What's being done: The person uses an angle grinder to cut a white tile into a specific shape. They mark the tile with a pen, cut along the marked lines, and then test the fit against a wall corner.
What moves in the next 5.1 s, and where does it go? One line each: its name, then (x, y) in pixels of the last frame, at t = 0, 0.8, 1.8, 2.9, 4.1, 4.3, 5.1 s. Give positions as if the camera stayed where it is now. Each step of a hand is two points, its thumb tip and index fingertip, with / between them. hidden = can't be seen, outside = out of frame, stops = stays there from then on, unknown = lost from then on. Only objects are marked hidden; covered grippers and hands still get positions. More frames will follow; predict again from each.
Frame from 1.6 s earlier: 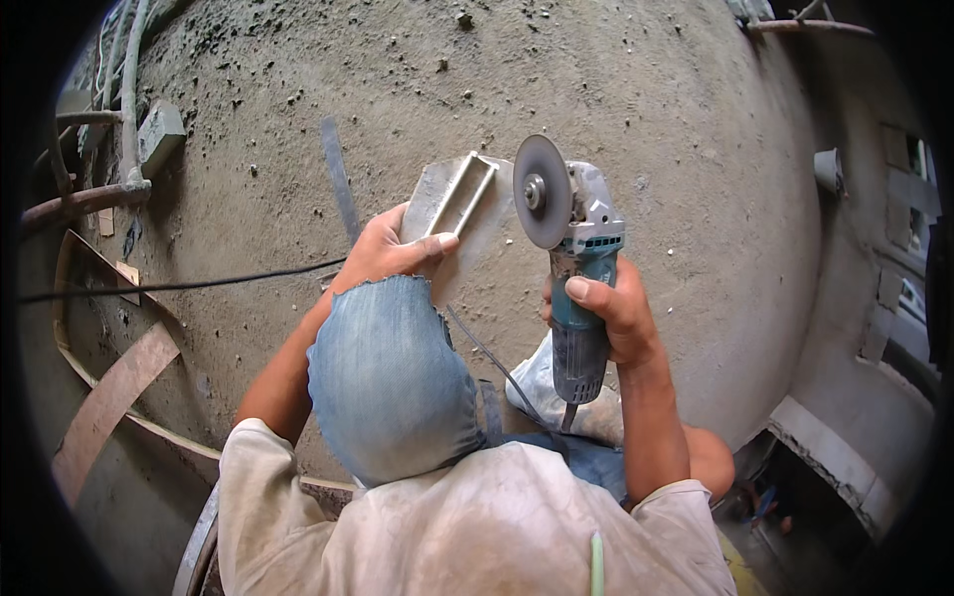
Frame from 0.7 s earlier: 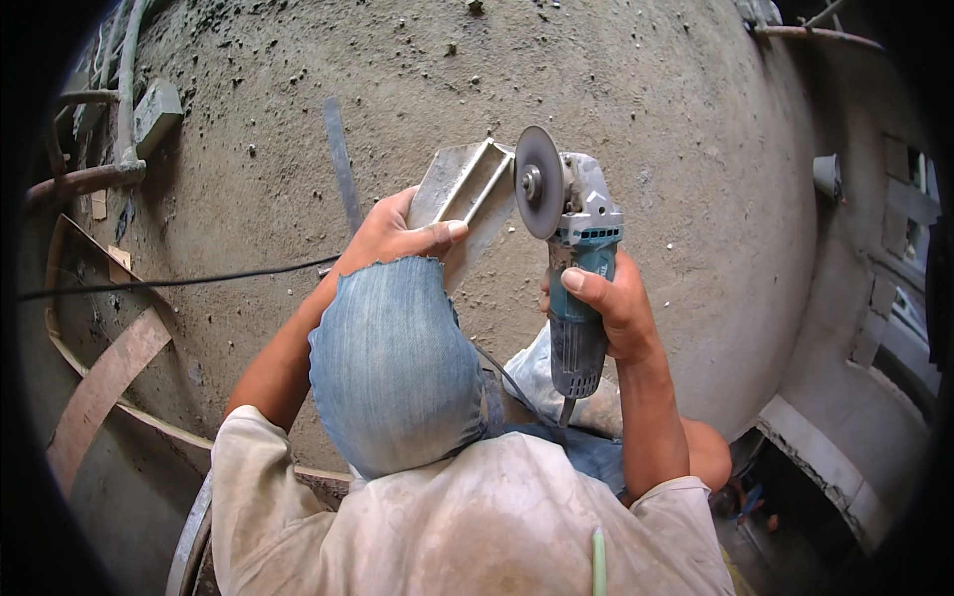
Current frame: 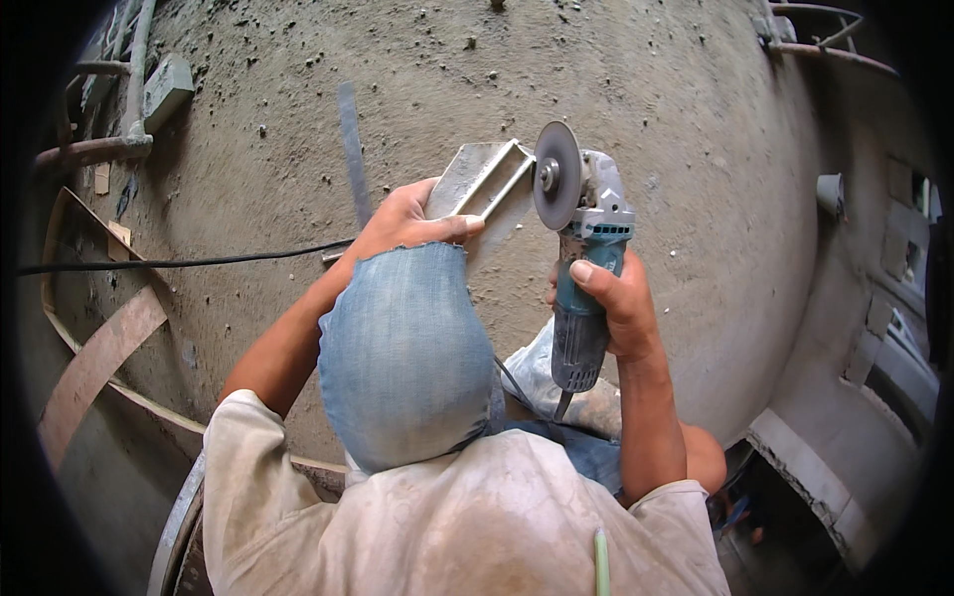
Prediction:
teal angle grinder: (587, 256) (579, 254) (579, 264) (569, 287) (573, 263) (571, 258) (643, 306)
white tile piece with ribbed back: (483, 194) (472, 189) (474, 199) (471, 206) (467, 206) (467, 203) (470, 196)
left hand: (480, 225)/(470, 199) (469, 217)/(461, 196) (473, 226)/(461, 202) (470, 225)/(459, 205) (466, 234)/(457, 205) (466, 230)/(459, 202) (470, 207)/(462, 169)
right hand: (580, 266)/(571, 247) (570, 264)/(562, 250) (571, 271)/(561, 257) (561, 294)/(555, 277) (558, 276)/(554, 254) (556, 270)/(555, 248) (634, 328)/(618, 291)

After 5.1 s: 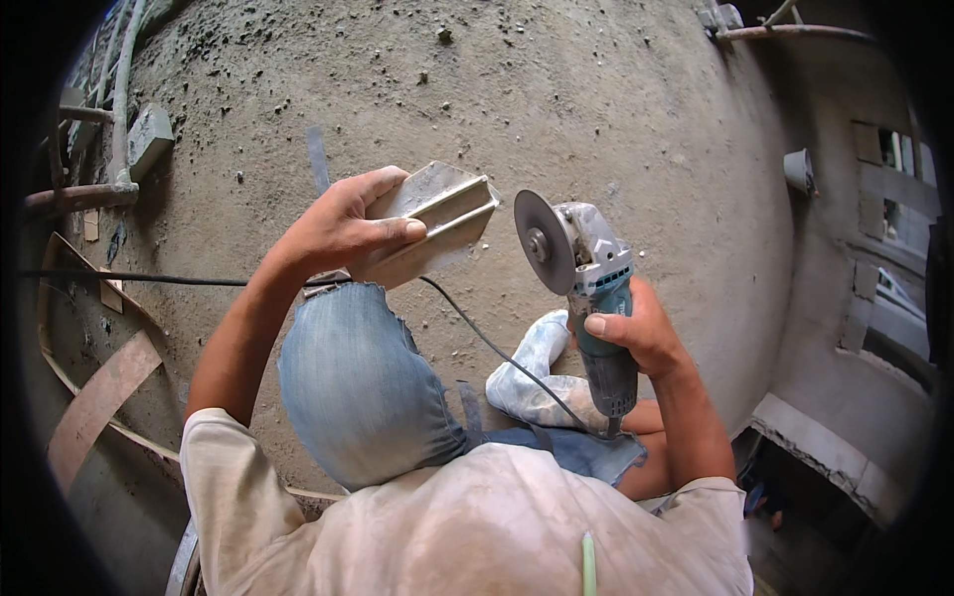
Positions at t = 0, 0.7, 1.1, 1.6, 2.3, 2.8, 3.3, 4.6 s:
teal angle grinder: (601, 301) (601, 302) (600, 302) (600, 294) (591, 289) (589, 301) (589, 292) (615, 278)
white tile piece with ribbed back: (426, 221) (441, 224) (443, 223) (453, 238) (458, 241) (448, 233) (450, 240) (388, 170)
left hand: (425, 230)/(419, 197) (442, 234)/(430, 196) (440, 235)/(429, 197) (449, 251)/(435, 217) (451, 248)/(434, 225) (441, 245)/(430, 210) (444, 251)/(432, 224) (389, 160)/(442, 162)
right hand: (591, 322)/(578, 292) (590, 328)/(580, 291) (587, 328)/(577, 290) (588, 321)/(577, 285) (579, 312)/(572, 287) (577, 323)/(570, 292) (575, 314)/(569, 282) (623, 271)/(597, 268)

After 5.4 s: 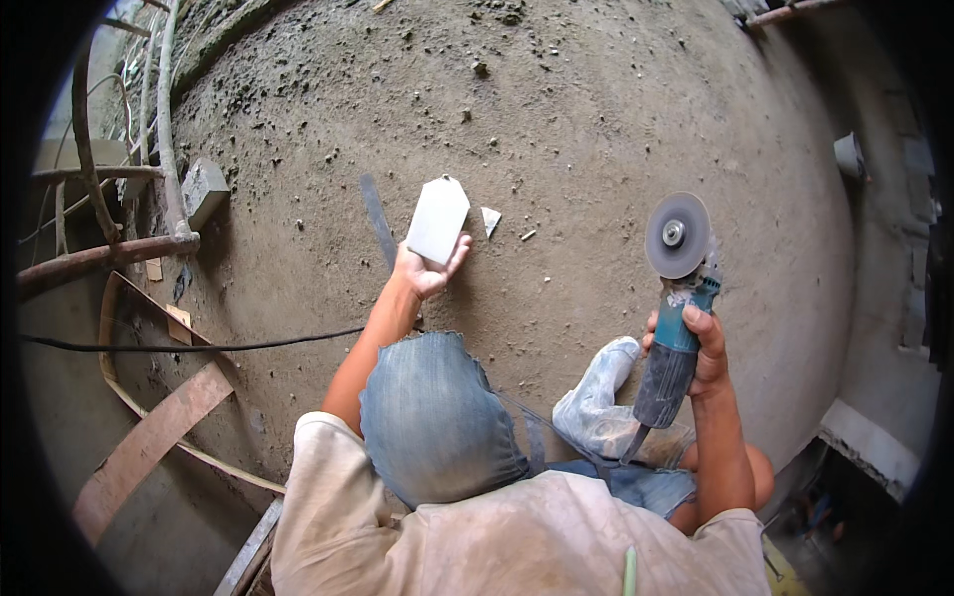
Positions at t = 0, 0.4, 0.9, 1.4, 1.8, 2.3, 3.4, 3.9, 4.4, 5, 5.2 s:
teal angle grinder: (680, 313) (679, 316) (670, 326) (567, 226) (569, 224) (585, 231) (603, 228) (625, 248) (586, 227) (585, 233) (595, 244)
white tile piece with ribbed back: (438, 221) (432, 197) (428, 219) (428, 219) (428, 219) (439, 213) (459, 187) (468, 181) (435, 190) stops
left hand: (421, 221)/(447, 219) (411, 217)/(414, 213) (395, 190)/(376, 176) (574, 300)/(574, 292) (581, 293)/(551, 274) (449, 216)/(402, 177) (434, 152)/(437, 144) (439, 146)/(452, 132) (401, 158)/(408, 143) (408, 156)/(416, 144) (417, 156)/(425, 144)
right hand: (693, 309)/(662, 311) (694, 310)/(659, 308) (688, 316)/(653, 312) (563, 220)/(577, 209) (550, 232)/(570, 228) (562, 251)/(605, 232) (582, 254)/(619, 244) (506, 228)/(517, 229) (565, 249)/(604, 230) (558, 244)/(592, 224) (497, 249)/(507, 247)

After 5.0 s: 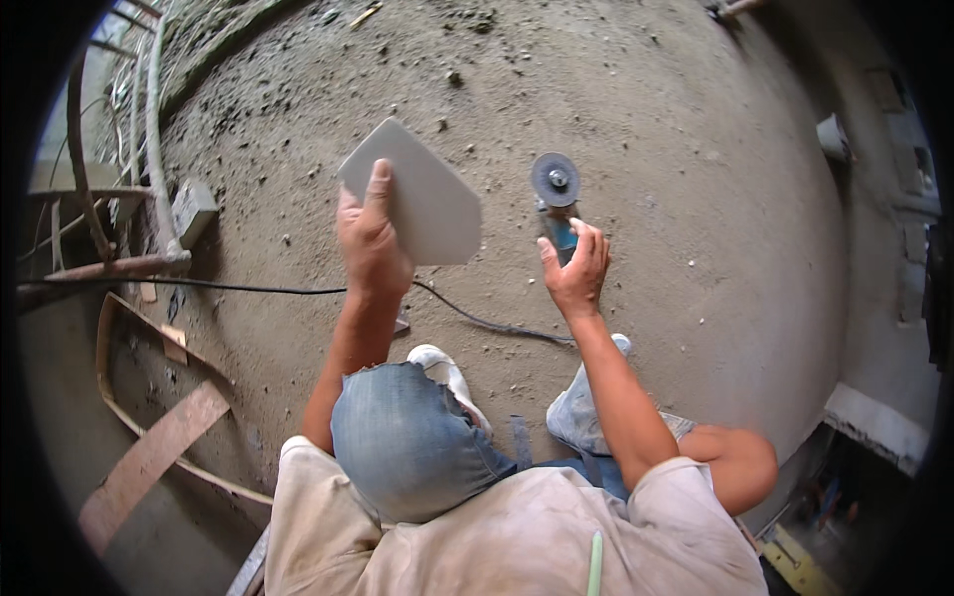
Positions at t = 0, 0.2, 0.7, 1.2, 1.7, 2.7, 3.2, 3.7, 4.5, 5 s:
white tile piece with ribbed back: (413, 198) (411, 197) (405, 203) (409, 211) (407, 219) (423, 186) (491, 157) (505, 146) (463, 171) (454, 216)
left hand: (375, 166)/(384, 154) (382, 164)/(391, 153) (367, 173)/(378, 162) (373, 173)/(390, 158) (379, 180)/(412, 169) (365, 182)/(453, 148) (465, 207)/(465, 201) (444, 199)/(447, 217) (505, 261)/(451, 149) (389, 139)/(342, 117)
right hand: (536, 243)/(570, 221) (468, 248)/(481, 247) (522, 227)/(527, 257) (489, 225)/(491, 240) (468, 265)/(469, 250) (431, 242)/(463, 190) (488, 204)/(506, 159) (505, 190)/(519, 160) (506, 198)/(477, 177) (521, 231)/(475, 223)

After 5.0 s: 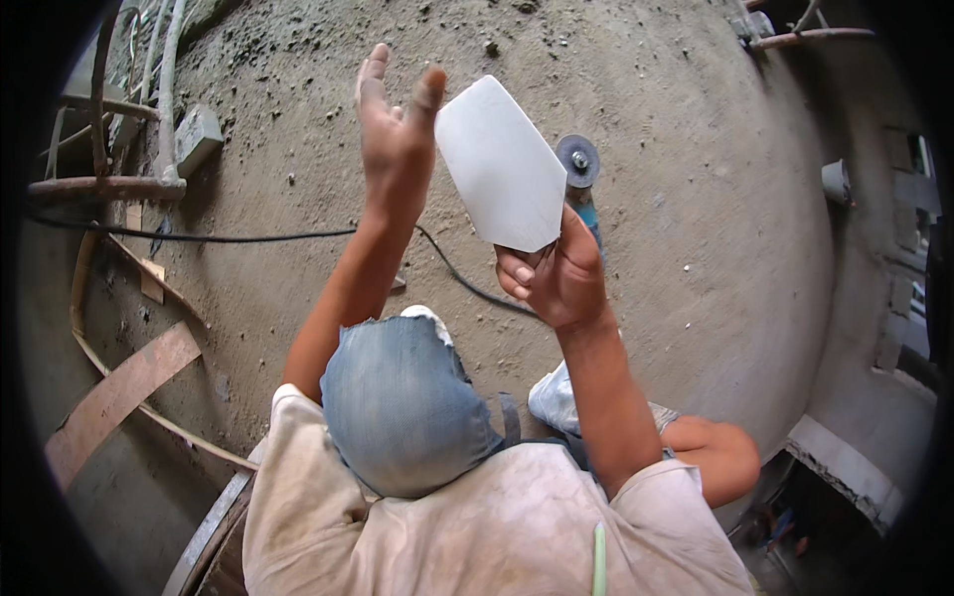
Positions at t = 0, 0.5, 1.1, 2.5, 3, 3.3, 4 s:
white tile piece with ribbed back: (501, 164) (558, 139) (584, 134) (536, 148) (578, 123) (516, 140) (370, 145)
left hand: (452, 75)/(392, 52) (524, 276)/(561, 206) (534, 184)/(529, 192) (440, 131)/(452, 165) (337, 53)/(355, 48) (484, 171)/(490, 163) (359, 177)/(377, 143)
right hand: (558, 193)/(512, 179) (595, 181)/(555, 166) (623, 185)/(570, 165) (561, 198)/(532, 186) (593, 184)/(570, 167) (525, 195)/(513, 175) (813, 394)/(787, 177)

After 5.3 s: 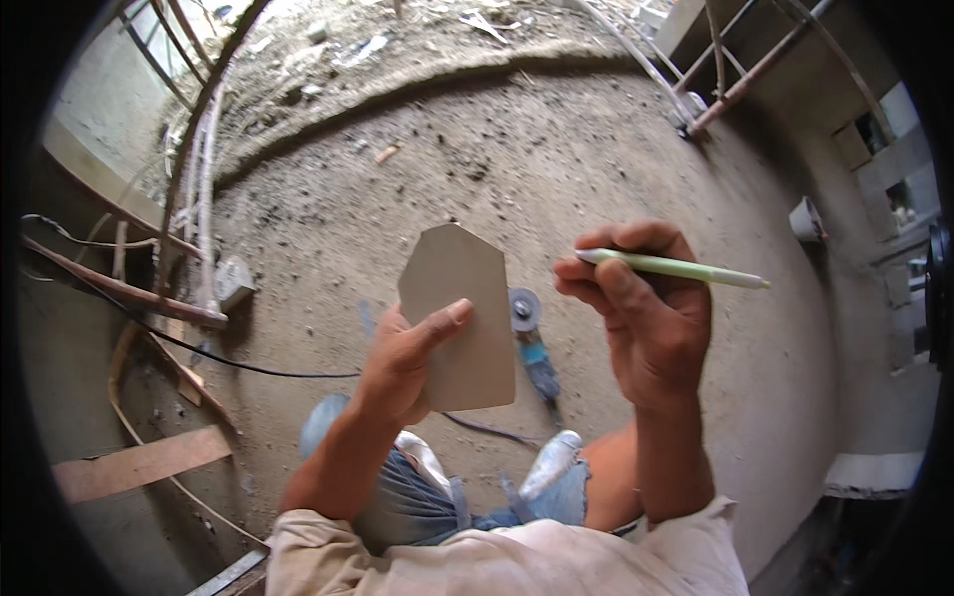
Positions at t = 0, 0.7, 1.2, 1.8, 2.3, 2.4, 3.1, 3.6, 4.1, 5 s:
white tile piece with ribbed back: (459, 317) (503, 323) (518, 324) (512, 319) (492, 301) (492, 309) (508, 319) (508, 316) (503, 313) (476, 309)
light green pen: (674, 268) (628, 287) (549, 294) (538, 315) (584, 296) (652, 279) (629, 284) (627, 283) (621, 281) (601, 300)
left hand: (466, 303)/(476, 288) (516, 311)/(520, 301) (521, 344)/(545, 291) (518, 330)/(533, 294) (489, 286)/(502, 270) (491, 286)/(500, 276) (516, 295)/(523, 290) (515, 294)/(525, 288) (513, 295)/(518, 285) (466, 251)/(474, 250)
right hand: (619, 268)/(624, 245) (580, 282)/(573, 265) (537, 345)/(538, 353) (549, 361)/(547, 363) (567, 327)/(557, 334) (601, 289)/(587, 280) (587, 275)/(580, 256) (584, 274)/(578, 258) (578, 268)/(571, 256) (543, 299)/(539, 292)

